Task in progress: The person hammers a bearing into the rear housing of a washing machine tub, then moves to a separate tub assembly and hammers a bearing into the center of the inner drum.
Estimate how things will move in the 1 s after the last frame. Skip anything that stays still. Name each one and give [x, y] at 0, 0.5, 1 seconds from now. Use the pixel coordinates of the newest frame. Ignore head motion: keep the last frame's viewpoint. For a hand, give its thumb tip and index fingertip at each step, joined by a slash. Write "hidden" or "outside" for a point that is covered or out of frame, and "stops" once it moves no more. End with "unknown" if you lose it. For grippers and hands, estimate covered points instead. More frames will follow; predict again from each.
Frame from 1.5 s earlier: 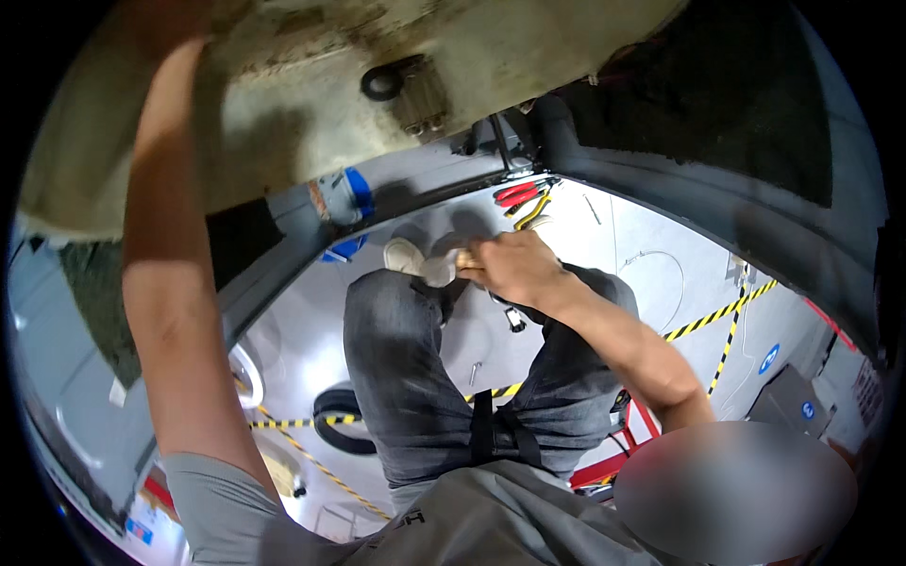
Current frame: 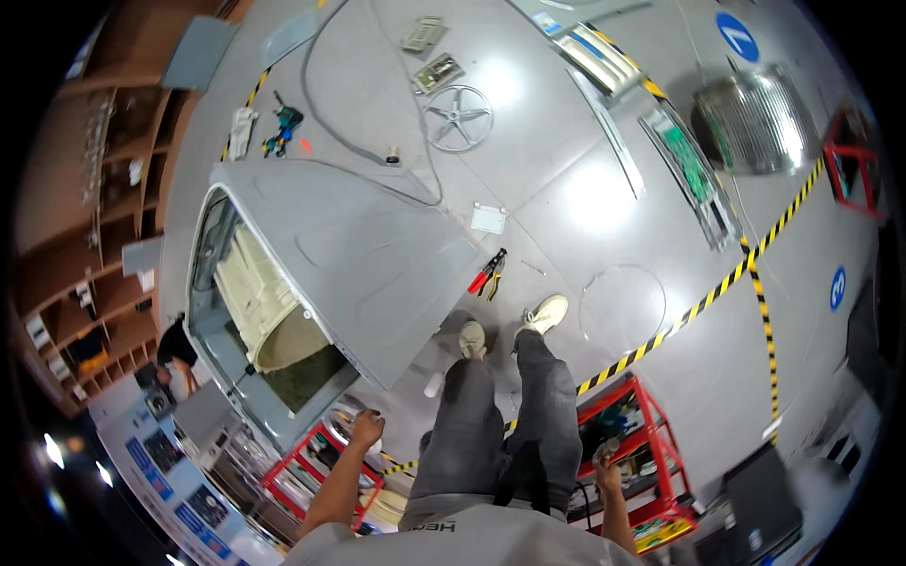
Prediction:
small round metal part: [607, 450] [714, 364] hidden
left hand: [383, 421]/[379, 415] [479, 474]/[483, 473] [553, 387]/[558, 389]
right hand: [596, 463]/[601, 464] [703, 385]/[707, 400] [734, 136]/[752, 153]

